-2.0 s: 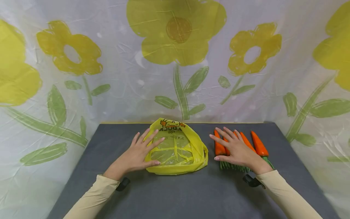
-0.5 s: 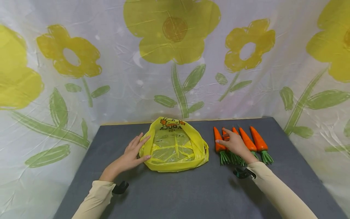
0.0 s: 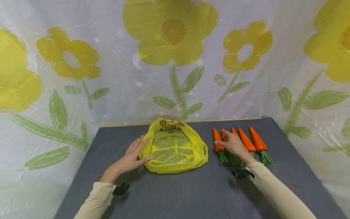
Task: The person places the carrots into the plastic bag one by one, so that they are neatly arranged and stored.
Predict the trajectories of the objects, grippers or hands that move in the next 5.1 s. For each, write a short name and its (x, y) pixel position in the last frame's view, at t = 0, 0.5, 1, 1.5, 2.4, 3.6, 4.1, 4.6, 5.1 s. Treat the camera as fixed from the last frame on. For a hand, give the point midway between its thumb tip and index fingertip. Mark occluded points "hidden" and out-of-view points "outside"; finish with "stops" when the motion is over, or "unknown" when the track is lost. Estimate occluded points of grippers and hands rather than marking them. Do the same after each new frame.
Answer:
orange toy carrot: (219, 144) (219, 144) (219, 144) (214, 144) (214, 144) (214, 140) (209, 137) (202, 138) (192, 139)
right hand: (215, 135) (214, 136) (212, 137) (211, 139) (211, 141) (211, 137) (207, 135) (200, 135) (190, 138)

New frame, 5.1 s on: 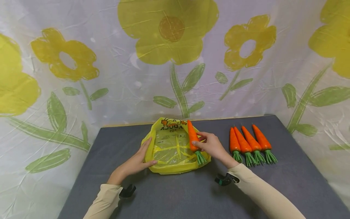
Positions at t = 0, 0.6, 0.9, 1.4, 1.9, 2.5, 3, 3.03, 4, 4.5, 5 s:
orange toy carrot: (194, 140) (181, 146) (175, 146) (168, 145) (163, 144) (161, 146) (160, 146) (160, 146) (158, 148) stops
right hand: (191, 137) (178, 143) (172, 143) (165, 141) (160, 141) (159, 143) (157, 144) stops

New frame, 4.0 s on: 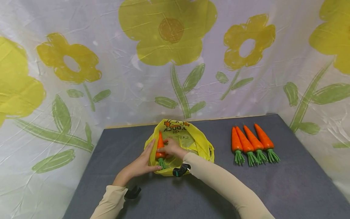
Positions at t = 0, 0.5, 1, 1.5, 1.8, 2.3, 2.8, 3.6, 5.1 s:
right hand: (157, 146) (158, 146) (158, 146) (158, 146) (157, 147) (158, 147) (159, 147) (160, 145) (225, 131)

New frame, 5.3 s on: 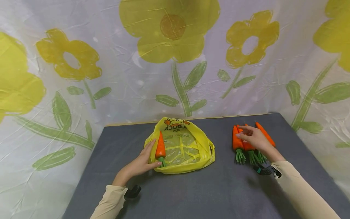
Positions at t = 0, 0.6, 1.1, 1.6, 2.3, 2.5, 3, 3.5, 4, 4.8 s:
orange toy carrot: (237, 142) (237, 142) (237, 142) (226, 142) (222, 142) (222, 142) (223, 142) (223, 141) (223, 141) (222, 138)
right hand: (233, 131) (233, 134) (233, 135) (229, 137) (219, 138) (219, 139) (219, 139) (220, 138) (220, 139) (218, 136)

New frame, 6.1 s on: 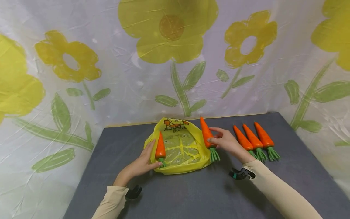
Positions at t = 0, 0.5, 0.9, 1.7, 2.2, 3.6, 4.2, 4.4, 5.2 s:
orange toy carrot: (208, 136) (199, 139) (192, 142) (180, 143) (174, 143) (169, 145) stops
right hand: (205, 133) (196, 136) (189, 140) (177, 140) (171, 140) (166, 144) stops

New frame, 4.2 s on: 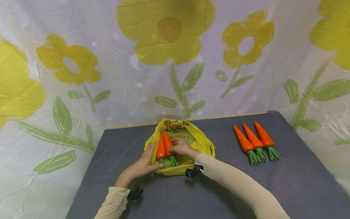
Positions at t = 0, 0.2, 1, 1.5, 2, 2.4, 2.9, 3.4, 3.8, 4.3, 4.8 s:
right hand: (166, 145) (166, 145) (166, 145) (169, 142) (177, 137) (189, 136) (209, 136) (230, 131) (236, 131) stops

